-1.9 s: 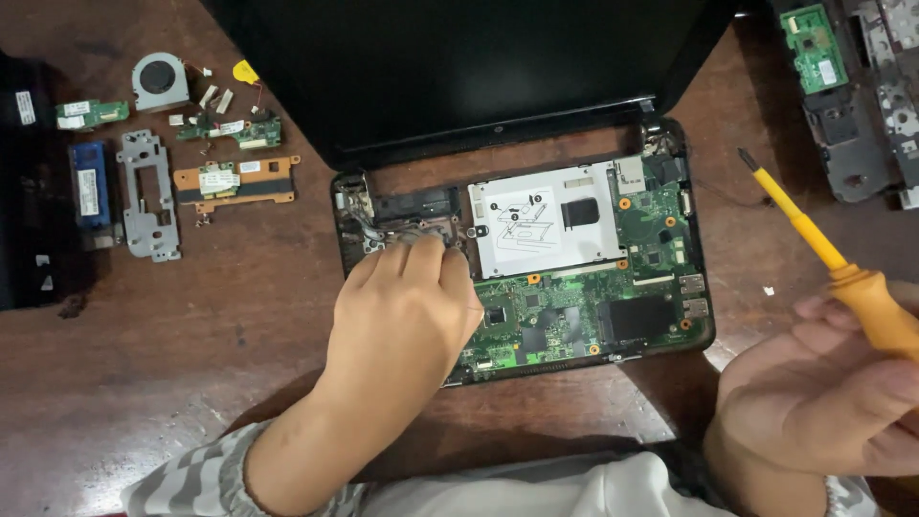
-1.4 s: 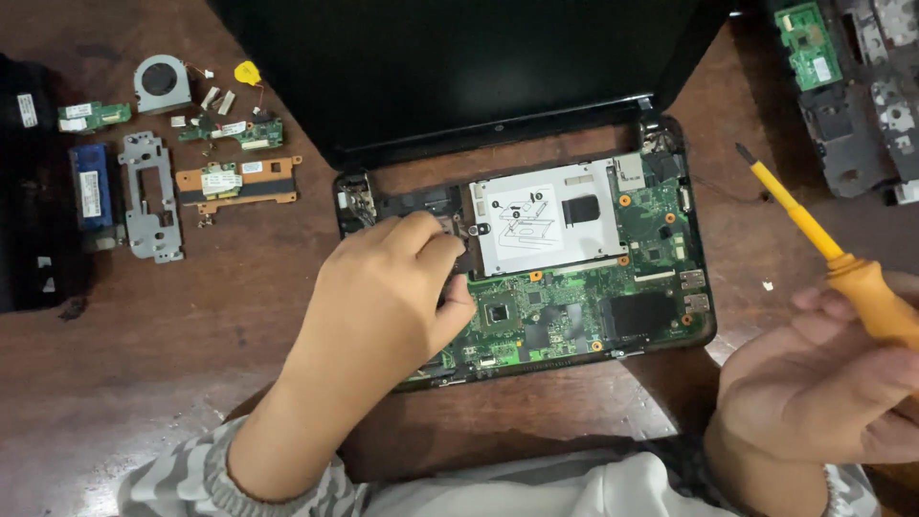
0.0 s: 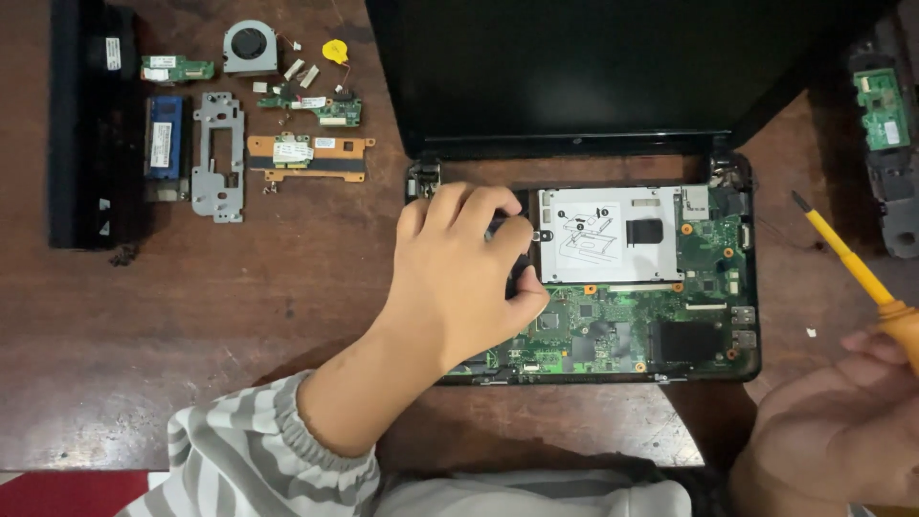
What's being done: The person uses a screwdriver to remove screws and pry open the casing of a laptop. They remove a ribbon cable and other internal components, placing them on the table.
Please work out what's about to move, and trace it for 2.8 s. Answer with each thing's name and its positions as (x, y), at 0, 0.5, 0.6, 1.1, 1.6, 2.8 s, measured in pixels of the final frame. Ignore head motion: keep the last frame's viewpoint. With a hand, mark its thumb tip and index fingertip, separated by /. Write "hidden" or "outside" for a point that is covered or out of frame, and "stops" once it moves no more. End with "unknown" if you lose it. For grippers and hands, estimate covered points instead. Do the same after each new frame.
yellow screwdriver: (876, 292) (892, 319) (895, 324) (895, 329) (890, 328) (859, 296)
left hand: (523, 272)/(515, 249) (514, 258)/(510, 246) (508, 255)/(504, 245) (499, 237)/(498, 224) (549, 248)/(533, 226) (469, 305)/(441, 299)
right hand: outside/(874, 360) outside outside outside outside outside/(850, 349)

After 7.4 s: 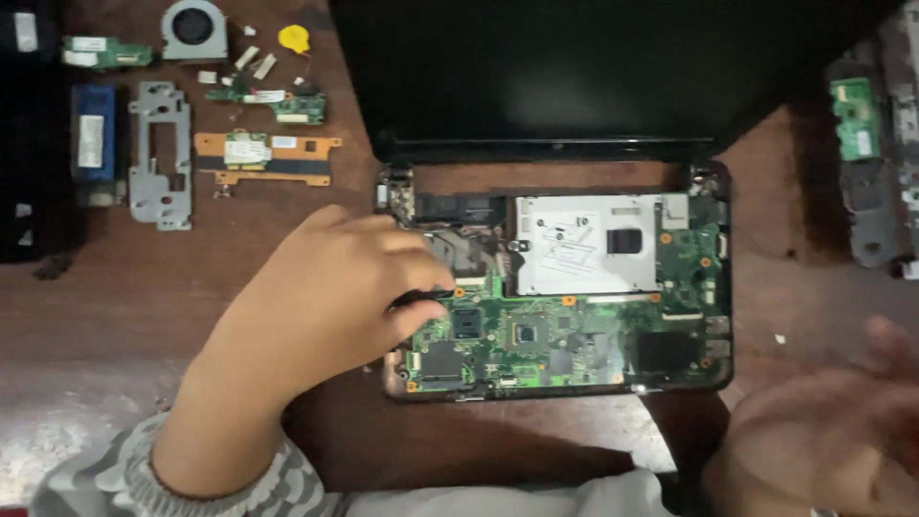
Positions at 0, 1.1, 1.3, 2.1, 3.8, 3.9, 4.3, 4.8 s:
yellow screwdriver: hidden (837, 178) (814, 181) (789, 209) (784, 197) (784, 201) (799, 164) (787, 165)
left hand: (433, 315)/(441, 299) (502, 323)/(524, 263) (526, 307)/(508, 237) (493, 254)/(507, 249) (491, 244)/(511, 243) stops
right hand: (874, 415)/(890, 360) outside/(876, 154) outside/(849, 157) (788, 185)/(821, 194) (814, 232)/(771, 191) (773, 228)/(753, 191) (817, 171)/(829, 125) (848, 154)/(806, 124)

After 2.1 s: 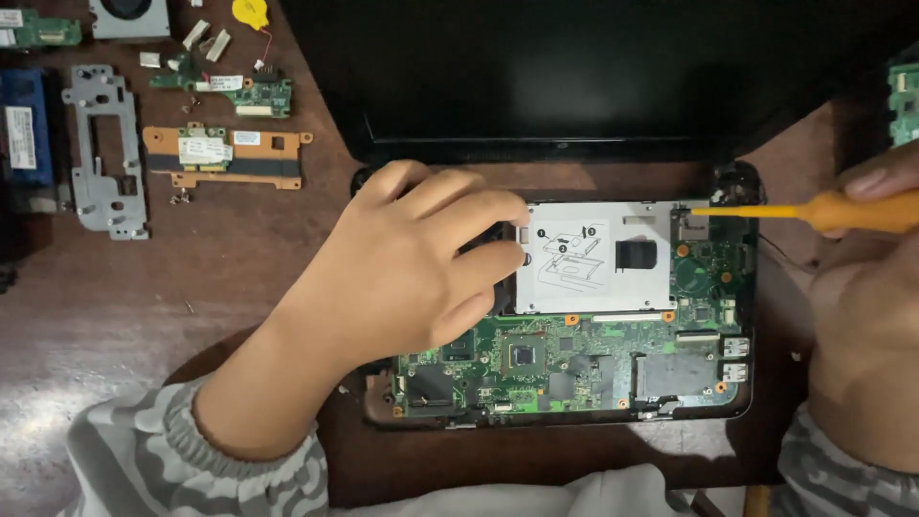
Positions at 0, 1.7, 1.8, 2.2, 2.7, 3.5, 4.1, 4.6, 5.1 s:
yellow screwdriver: (824, 213) (813, 186) (813, 192) (857, 184) (829, 166) (841, 219) (846, 165) (851, 188) (856, 175)
right hand: (826, 185)/(864, 196) (843, 226)/(798, 177) (798, 221)/(779, 179) (881, 195)/(903, 137) (911, 159)/(857, 114) outside/(843, 235) outside/(901, 102) outside/(906, 182) outside

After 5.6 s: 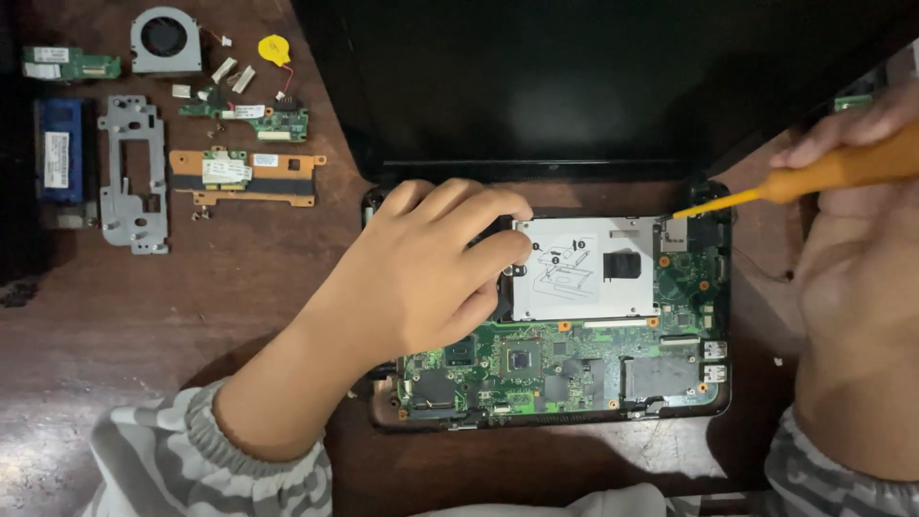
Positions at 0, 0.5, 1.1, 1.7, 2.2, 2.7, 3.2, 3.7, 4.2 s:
yellow screwdriver: (798, 181) (814, 208) (809, 184) (779, 221) (806, 213) (821, 180) (797, 226) (808, 198) (810, 187)
right hand: (918, 170)/(852, 140) outside/(844, 199) (910, 194)/(863, 134) (883, 255)/(827, 223) (913, 230)/(888, 158) outside/(893, 133) outside/(843, 228) outside/(903, 143) outside/(880, 143)

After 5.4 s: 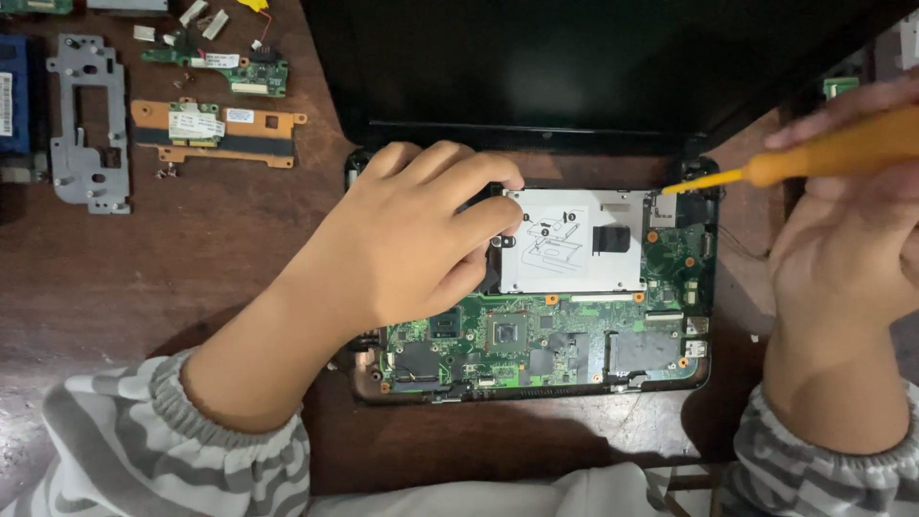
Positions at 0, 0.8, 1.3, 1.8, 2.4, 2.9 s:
yellow screwdriver: (790, 164) (786, 193) (793, 171) (792, 168) (794, 160) (792, 174)
right hand: (914, 173)/(896, 88) (908, 181)/(824, 186) (885, 178)/(869, 113) (918, 196)/(847, 125) (862, 156)/(878, 82) (895, 178)/(865, 129)

